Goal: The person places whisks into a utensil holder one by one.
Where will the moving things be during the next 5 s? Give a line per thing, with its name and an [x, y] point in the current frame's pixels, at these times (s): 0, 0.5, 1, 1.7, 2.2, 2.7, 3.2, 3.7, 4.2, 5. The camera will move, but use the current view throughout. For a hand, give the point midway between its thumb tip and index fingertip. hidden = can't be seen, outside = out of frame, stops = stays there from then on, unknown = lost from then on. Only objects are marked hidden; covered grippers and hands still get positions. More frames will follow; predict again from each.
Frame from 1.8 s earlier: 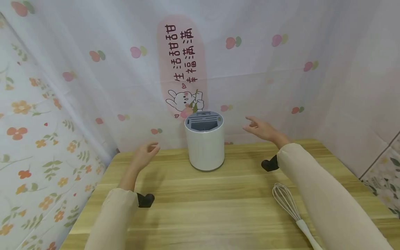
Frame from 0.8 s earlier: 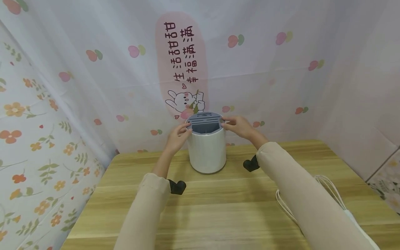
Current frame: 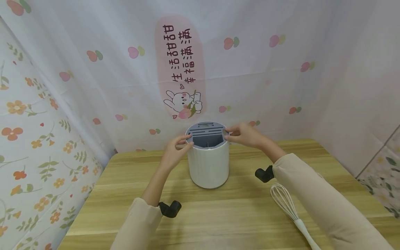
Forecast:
white utensil holder with gray top: [208, 155] [211, 167] [215, 178] [218, 182] stops
white whisk: [297, 219] [297, 219] [297, 219] [297, 219] [297, 219] [297, 219] [297, 219] [297, 219] [303, 213] [299, 199]
left hand: [194, 140] [197, 152] [200, 165] [201, 171] stops
right hand: [227, 135] [232, 145] [239, 157] [255, 157] [284, 164] [302, 194] [308, 215] [312, 229] [311, 231] [307, 216]

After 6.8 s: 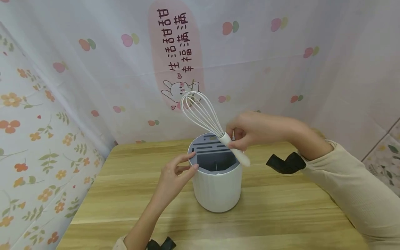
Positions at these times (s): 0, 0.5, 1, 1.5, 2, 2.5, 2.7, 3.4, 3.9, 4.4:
white whisk: [220, 133] [188, 137] [184, 148] [190, 150] [195, 155] [201, 155] [206, 157] stops
right hand: [234, 148] [203, 148] [200, 159] [203, 162] [204, 161] [215, 159] [218, 158] [251, 140] [288, 139] [319, 154]

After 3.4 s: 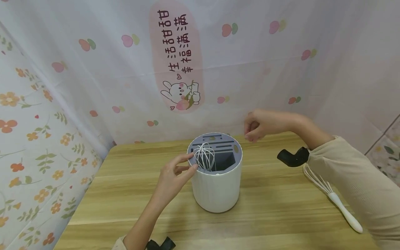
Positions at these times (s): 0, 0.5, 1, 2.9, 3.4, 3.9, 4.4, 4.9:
white whisk: [331, 194] [331, 194] [331, 194] hidden [323, 183] [311, 169] [292, 161] [272, 160]
right hand: [250, 140] [286, 140] [317, 154] unknown

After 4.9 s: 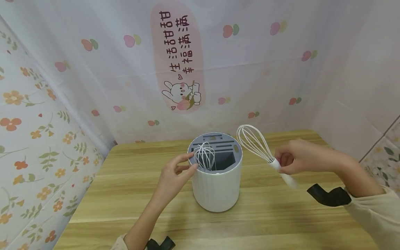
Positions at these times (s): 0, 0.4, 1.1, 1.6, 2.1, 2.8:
white whisk: [271, 160] [249, 157] [213, 139] [210, 139] [213, 144] [220, 149]
right hand: [281, 172] [261, 171] [227, 152] [224, 152] [226, 159] [226, 156]

